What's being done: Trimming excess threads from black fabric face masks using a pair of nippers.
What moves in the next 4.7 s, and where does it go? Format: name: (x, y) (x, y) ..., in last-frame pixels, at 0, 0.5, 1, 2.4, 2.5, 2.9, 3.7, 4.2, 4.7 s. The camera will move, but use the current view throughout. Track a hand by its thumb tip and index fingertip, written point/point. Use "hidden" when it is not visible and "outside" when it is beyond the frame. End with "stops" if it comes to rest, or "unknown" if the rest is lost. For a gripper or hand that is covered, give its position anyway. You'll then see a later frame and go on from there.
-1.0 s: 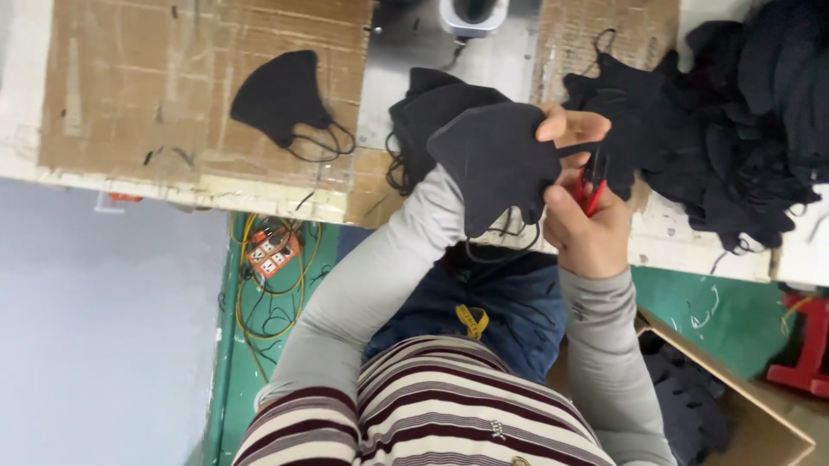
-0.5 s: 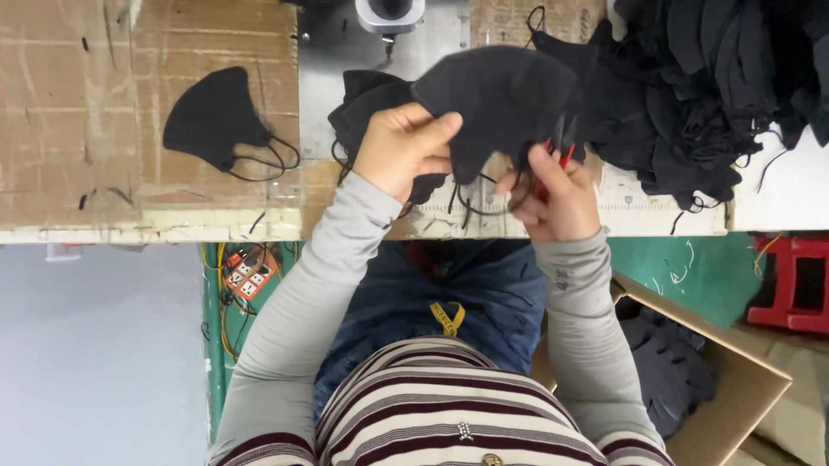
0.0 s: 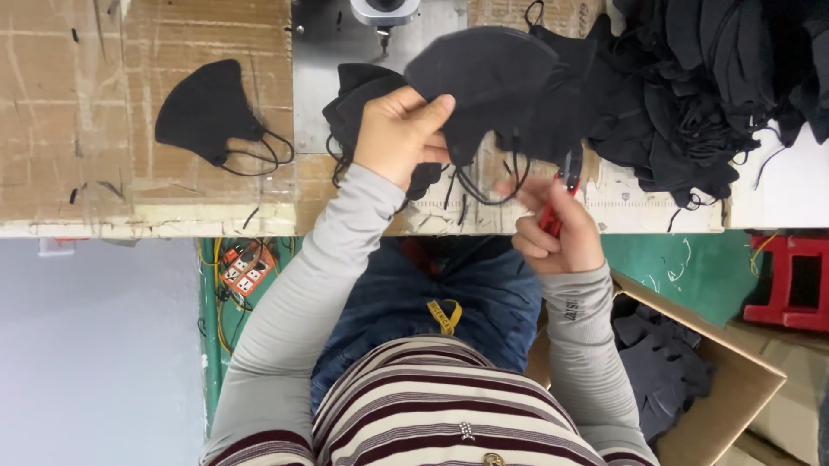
red-handled nippers: (560, 201) (514, 206) (499, 213) (594, 248) (620, 255) (579, 107) (557, 95) (647, 77) (626, 139)
black fabric face mask: (486, 88) (529, 136) (512, 141) (592, 187) (566, 193) (420, 134) (426, 148) (390, 130) (390, 130)
black fabric face mask: hidden hidden hidden (585, 111) (585, 111) (585, 111) (549, 125) (571, 121) (553, 118)
left hand: (449, 101)/(453, 101) (486, 147)/(497, 133) (476, 156)/(486, 145) (548, 235)/(587, 163) (522, 203)/(554, 154) (396, 132)/(390, 63) (397, 132)/(395, 77) (495, 116)/(470, 40) (505, 125)/(504, 71)
right hand: (564, 186)/(528, 179) (498, 216)/(513, 184) (494, 221)/(506, 189) (586, 218)/(586, 216) (606, 222)/(601, 211) (575, 116)/(588, 71) (552, 112)/(554, 70) (609, 100)/(617, 91) (598, 148)/(603, 143)

